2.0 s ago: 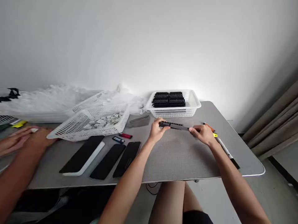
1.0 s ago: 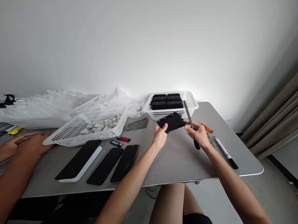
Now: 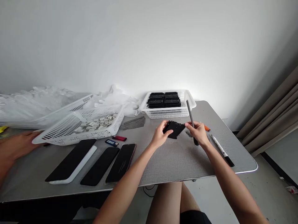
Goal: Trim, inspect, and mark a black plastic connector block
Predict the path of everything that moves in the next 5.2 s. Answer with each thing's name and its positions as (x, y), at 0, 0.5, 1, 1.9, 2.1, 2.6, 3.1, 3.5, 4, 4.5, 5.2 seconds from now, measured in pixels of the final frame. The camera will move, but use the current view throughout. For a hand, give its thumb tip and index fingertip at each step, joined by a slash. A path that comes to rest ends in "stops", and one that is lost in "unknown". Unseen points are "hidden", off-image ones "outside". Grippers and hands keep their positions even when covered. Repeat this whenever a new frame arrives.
black plastic connector block: (175, 129) (171, 125) (168, 123) (173, 125) (173, 126) (176, 124) (169, 126) (164, 126) (166, 129) (163, 128) (163, 128)
metal file with black and yellow handle: (192, 123) (188, 123) (180, 130) (190, 125) (188, 126) (185, 130) (184, 130) (184, 128) (181, 131) stops
left hand: (174, 130)/(171, 123) (167, 128)/(166, 128) (168, 125)/(165, 124) (170, 127)/(165, 122) (172, 127)/(165, 123) (180, 136)/(179, 124) (174, 128)/(157, 116) (166, 126)/(157, 122) (164, 128)/(158, 125) (162, 127)/(154, 124) (161, 127)/(155, 125)
right hand: (185, 124)/(185, 127) (186, 123)/(183, 129) (178, 130)/(182, 138) (181, 129)/(188, 133) (180, 129)/(185, 133) (178, 132)/(176, 123) (179, 132)/(179, 137) (181, 129)/(180, 132) (179, 130)/(186, 139) stops

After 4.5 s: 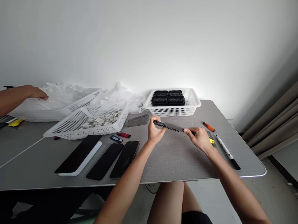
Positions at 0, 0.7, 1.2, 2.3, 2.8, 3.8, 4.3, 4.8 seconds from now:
black plastic connector block: (167, 126) (167, 126) (168, 126) (179, 120) (177, 122) (179, 118) stops
metal file with black and yellow handle: (184, 131) (185, 131) (190, 124) (201, 127) (199, 127) (189, 129) (190, 129) (192, 129)
left hand: (166, 125)/(159, 123) (165, 126)/(159, 123) (167, 125)/(159, 125) (164, 118)/(167, 116) (172, 122)/(169, 121) (171, 122)/(171, 115) (171, 122)/(171, 116) unknown
right hand: (184, 129)/(193, 138) (184, 129)/(191, 138) (190, 124)/(193, 135) (189, 126)/(191, 125) (186, 127)/(188, 126) (185, 126)/(192, 137) stops

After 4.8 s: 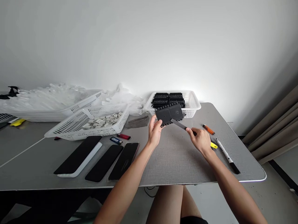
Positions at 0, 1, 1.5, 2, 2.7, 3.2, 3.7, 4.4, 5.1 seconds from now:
black plastic connector block: (177, 121) (176, 124) (177, 121) (181, 122) (177, 125) (182, 129) (180, 130) (177, 126) (176, 125)
metal file with black and yellow handle: (192, 132) (198, 128) (201, 129) (203, 130) (201, 130) stops
right hand: (187, 128)/(193, 138) (191, 125)/(191, 130) (191, 125)/(191, 128) (193, 125)/(194, 126) (191, 125)/(192, 127) (192, 124)/(190, 124) (192, 124)/(190, 122) (189, 126)/(191, 129) (188, 127)/(190, 130)

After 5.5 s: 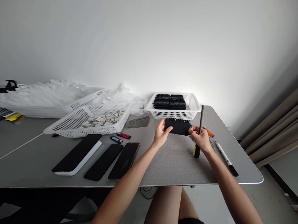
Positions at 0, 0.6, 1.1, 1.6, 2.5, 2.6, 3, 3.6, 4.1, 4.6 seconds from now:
black plastic connector block: (177, 127) (177, 125) (179, 126) (178, 128) (177, 133) (177, 132) (181, 131) (182, 129) (181, 129) (179, 127)
metal file with black and yellow handle: (200, 131) (200, 132) (202, 133) (197, 137) (193, 136) (194, 135) (197, 136) (197, 135) (199, 133) (200, 132)
left hand: (173, 126)/(169, 119) (172, 127)/(169, 123) (171, 131)/(173, 126) (179, 136)/(168, 114) (178, 131)/(173, 119) (177, 130)/(173, 119) (174, 129)/(174, 120) (176, 127)/(180, 126) (181, 137)/(183, 135) (174, 126)/(174, 124)
right hand: (188, 129)/(190, 132) (193, 125)/(190, 130) (192, 128)/(192, 127) (187, 131)/(187, 131) (183, 136)/(183, 136) (184, 134)/(185, 135) (188, 130)/(193, 134) (189, 129)/(190, 132) (190, 127)/(191, 130) (193, 126)/(192, 126)

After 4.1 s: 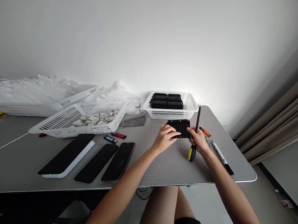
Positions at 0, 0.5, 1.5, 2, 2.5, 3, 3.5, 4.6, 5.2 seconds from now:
black plastic connector block: (178, 129) (176, 126) (170, 124) (170, 123) (169, 122) (166, 122) (168, 127) (163, 126) (166, 128)
metal file with black and yellow handle: (196, 133) (197, 132) (223, 139) (224, 141) (227, 145) stops
grey wiping cloth: (208, 142) (208, 142) (208, 142) (208, 142) (187, 140) (167, 121) (168, 122) (170, 127) (173, 123)
left hand: (178, 137)/(180, 135) (171, 126)/(171, 124) (167, 125)/(165, 124) (166, 124)/(165, 124) (166, 125)/(162, 125) (172, 129)/(165, 119) (164, 122)/(169, 122) (155, 120)/(164, 120) (159, 120)/(167, 122)
right hand: (187, 127)/(188, 130) (190, 126)/(189, 126) (221, 140)/(220, 140) (224, 141)/(223, 139) (199, 139)/(197, 137) (175, 121)/(174, 118) (173, 126)/(172, 120) (173, 130)/(168, 125) (177, 129)/(171, 121)

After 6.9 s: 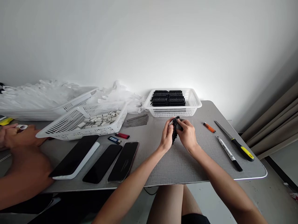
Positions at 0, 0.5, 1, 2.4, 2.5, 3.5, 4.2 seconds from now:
black plastic connector block: (174, 131) (165, 124) (166, 124) (168, 126) (168, 126) (173, 129) (168, 126)
grey wiping cloth: (178, 124) (171, 131) (174, 132) (174, 133) (176, 128) (176, 127) (180, 127)
left hand: (173, 124)/(175, 118) (157, 118)/(161, 115) (156, 116)/(163, 116) unknown
right hand: (178, 127)/(175, 120) (171, 134)/(166, 126) (173, 133)/(170, 134) (172, 132)/(169, 134) (176, 125)/(171, 123) (174, 126)/(171, 121) (179, 125)/(174, 121)

